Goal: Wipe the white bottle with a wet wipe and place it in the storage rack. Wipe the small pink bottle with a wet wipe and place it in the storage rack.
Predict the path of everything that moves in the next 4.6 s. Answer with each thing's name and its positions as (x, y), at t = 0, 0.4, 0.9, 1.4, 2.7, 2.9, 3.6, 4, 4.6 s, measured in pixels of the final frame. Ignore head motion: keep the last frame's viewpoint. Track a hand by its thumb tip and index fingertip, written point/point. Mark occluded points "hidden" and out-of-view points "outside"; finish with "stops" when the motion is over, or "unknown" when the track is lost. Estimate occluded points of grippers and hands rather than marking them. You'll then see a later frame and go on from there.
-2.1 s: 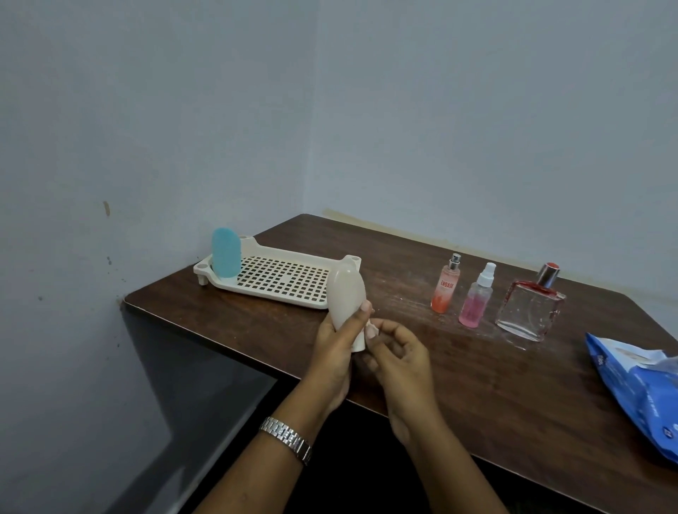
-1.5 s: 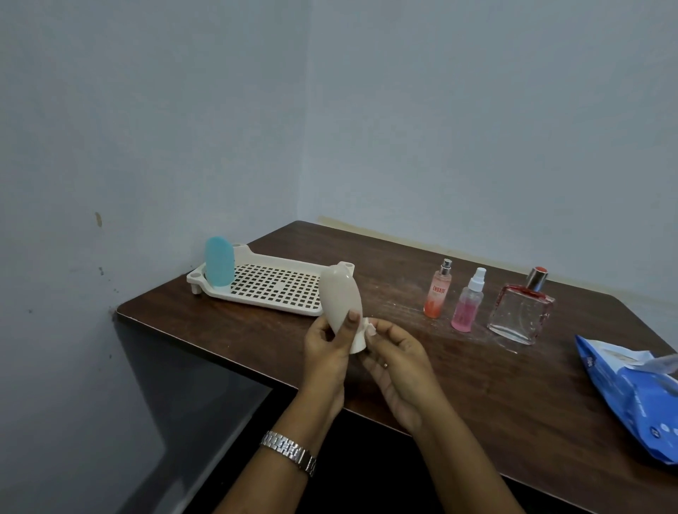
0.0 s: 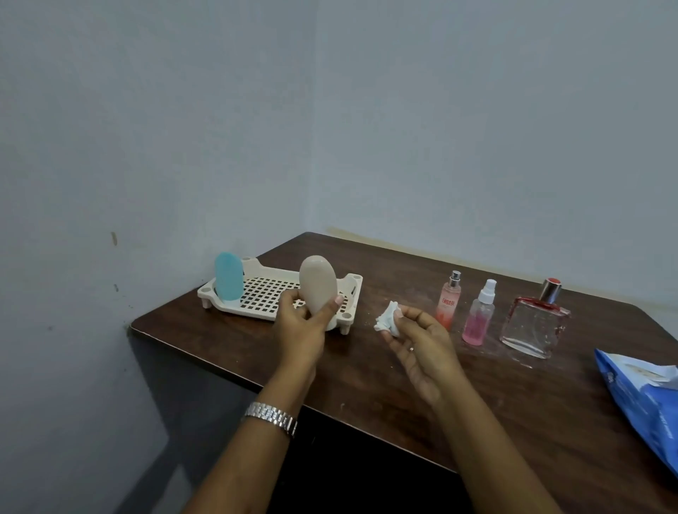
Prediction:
white squeeze bottle: (318, 287) (267, 272) (269, 282) (263, 284) stops
crumpled white wet wipe: (388, 319) (373, 310) (374, 317) (370, 321) (371, 320) (375, 317) (473, 332) (476, 347) (475, 338)
left hand: (343, 295)/(312, 290) (283, 278)/(259, 277) (284, 293)/(263, 288) (272, 291)/(252, 291) (266, 297)/(243, 299) (268, 298)/(240, 300) (336, 284)/(328, 270) (452, 295)/(438, 275) (456, 278)/(450, 274)
right hand: (393, 314)/(392, 309) (375, 302)/(374, 299) (375, 308)/(375, 306) (372, 312)/(370, 310) (376, 315)/(371, 309) (381, 310)/(376, 304) (472, 339)/(471, 327) (481, 353)/(470, 345) (480, 342)/(470, 335)

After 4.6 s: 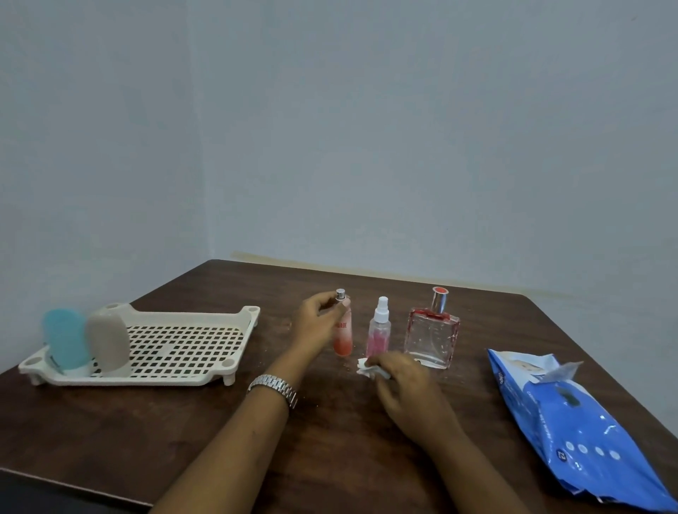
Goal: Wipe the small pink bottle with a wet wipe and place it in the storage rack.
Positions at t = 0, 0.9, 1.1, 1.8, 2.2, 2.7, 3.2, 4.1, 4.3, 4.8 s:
crumpled white wet wipe: (370, 369) (336, 342) (329, 343) (338, 344) (334, 354) (337, 334) (325, 351) (332, 327) (331, 338) (337, 351)
slim coral-pink bottle with silver nozzle: (342, 324) (331, 383) stops
left hand: (348, 302)/(344, 297) (353, 359)/(349, 342) (346, 362)/(341, 353) (343, 359)/(341, 332) (345, 360)/(342, 333) (341, 363)/(343, 344) (335, 366)/(343, 351) (353, 361)/(326, 329) (353, 361)/(335, 337) (331, 358)/(330, 350)
right hand: (375, 374)/(364, 367) (346, 354)/(338, 339) (336, 355)/(327, 338) (335, 347)/(334, 338) (329, 356)/(338, 349) (338, 334)/(329, 328) (336, 365)/(322, 356) (334, 310)/(335, 324) (329, 335)/(324, 332) (340, 352)/(334, 343)

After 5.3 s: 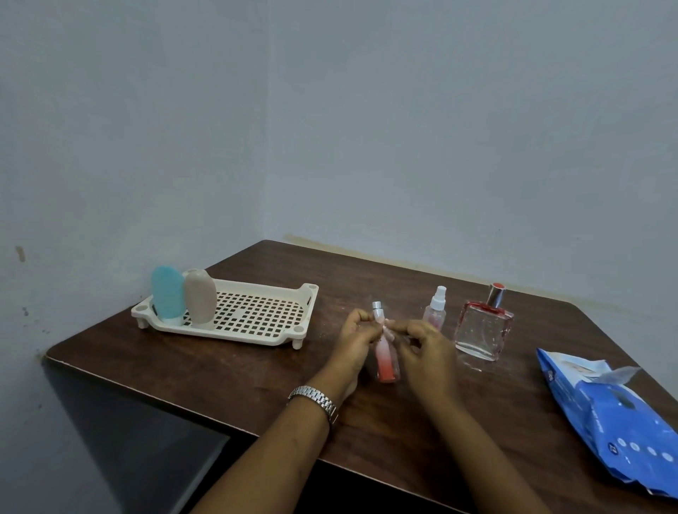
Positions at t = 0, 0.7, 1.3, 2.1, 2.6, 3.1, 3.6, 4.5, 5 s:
crumpled white wet wipe: (389, 333) (397, 343) (399, 344) (395, 352) (399, 342) (390, 334) (398, 339) (401, 368) (405, 364)
slim coral-pink bottle with silver nozzle: (383, 346) (388, 347) (388, 348) (386, 351) (391, 350) (396, 349) (401, 359) (398, 357) (396, 353)
left hand: (384, 324)/(382, 323) (384, 322)/(373, 325) (382, 318)/(377, 325) (382, 312)/(380, 323) (383, 316)/(388, 316) (384, 317)/(393, 317) (393, 327)/(399, 326) (391, 326)/(399, 329) (388, 324)/(397, 324)
right hand: (390, 333)/(386, 322) (399, 343)/(391, 335) (404, 343)/(391, 334) (398, 351)/(392, 339) (405, 342)/(399, 328) (400, 338)/(387, 330) (399, 348)/(388, 322) (395, 381)/(387, 359) (395, 378)/(389, 352)

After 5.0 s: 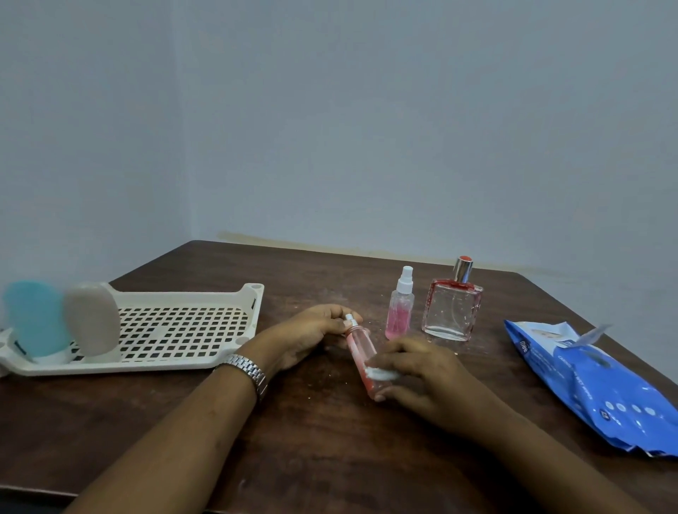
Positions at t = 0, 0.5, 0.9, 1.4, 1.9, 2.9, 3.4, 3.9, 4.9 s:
crumpled white wet wipe: (381, 373) (397, 324) (375, 373) (364, 370) (362, 369) (365, 378) (354, 372) (360, 354) (384, 339)
slim coral-pink bottle with silver nozzle: (366, 358) (373, 347) (359, 351) (358, 351) (358, 349) (353, 348) (351, 351) (356, 360) (369, 361)
left hand: (352, 326)/(362, 324) (362, 305)/(370, 304) (352, 308)/(362, 304) (353, 308)/(364, 304) (351, 306)/(364, 303) (347, 306)/(362, 304) (352, 305)/(362, 307) (360, 309)/(369, 313) (379, 308)/(387, 310)
right hand: (372, 394)/(360, 362) (394, 331)/(385, 312) (387, 378)/(366, 364) (381, 371)/(360, 370) (363, 399)/(350, 366) (367, 387)/(353, 366) (353, 386)/(348, 354) (370, 358)/(354, 344) (375, 340)/(371, 324)

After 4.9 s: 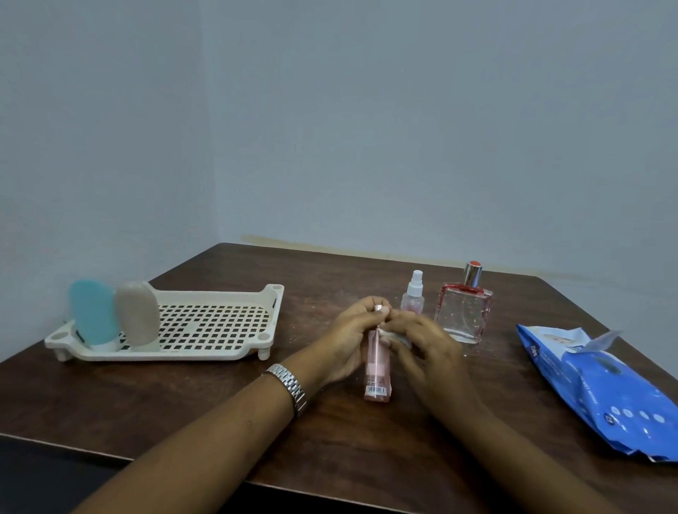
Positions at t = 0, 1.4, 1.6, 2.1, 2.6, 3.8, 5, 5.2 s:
crumpled white wet wipe: (391, 337) (351, 360) (351, 360) (361, 379) (372, 353) (359, 362) (366, 354) (365, 357)
slim coral-pink bottle with silver nozzle: (378, 357) (352, 357) (353, 350) (349, 338) (351, 340) (360, 361) stops
left hand: (389, 308)/(395, 310) (356, 290)/(359, 294) (347, 287)/(351, 292) (358, 295)/(351, 294) (344, 299)/(345, 299) (356, 302)/(362, 322) stops
right hand: (383, 337)/(379, 323) (350, 390)/(347, 351) (356, 385)/(347, 355) (365, 375)/(365, 376) (367, 365)/(362, 337) (348, 404)/(350, 347) (349, 403)/(355, 336) (347, 401)/(353, 346)

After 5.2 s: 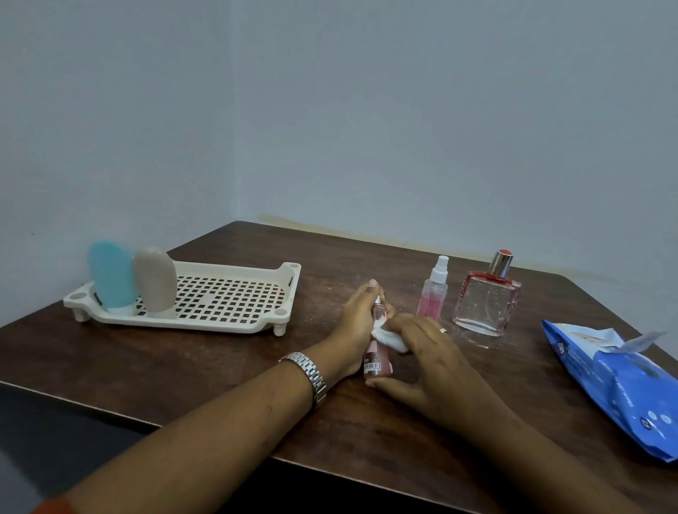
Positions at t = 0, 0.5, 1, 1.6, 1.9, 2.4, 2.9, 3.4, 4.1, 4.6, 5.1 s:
crumpled white wet wipe: (388, 336) (387, 341) (384, 335) (387, 355) (385, 325) (387, 346) (382, 329) (383, 319) (380, 345) (408, 309) (421, 295)
slim coral-pink bottle with silver nozzle: (377, 342) (377, 342) (377, 341) (377, 334) (379, 339) (377, 325) (378, 328) (381, 328) (385, 302) (394, 328) (401, 336)
left hand: (374, 281)/(383, 301) (372, 282)/(382, 301) (374, 281)/(384, 302) (370, 279)/(381, 297) (375, 279)/(387, 300) (369, 267)/(381, 289) (378, 263)/(378, 289) (387, 264)/(395, 293) (382, 261)/(390, 282) (401, 283)/(415, 299) (413, 280)/(429, 302)
right hand: (367, 379)/(375, 324) (366, 379)/(372, 325) (368, 379)/(372, 320) (371, 376)/(376, 345) (366, 379)/(374, 309) (373, 364)/(378, 334) (373, 362)/(377, 314) (371, 359)/(380, 301) (394, 341)/(383, 326) (423, 319)/(407, 293) (435, 308)/(421, 291)

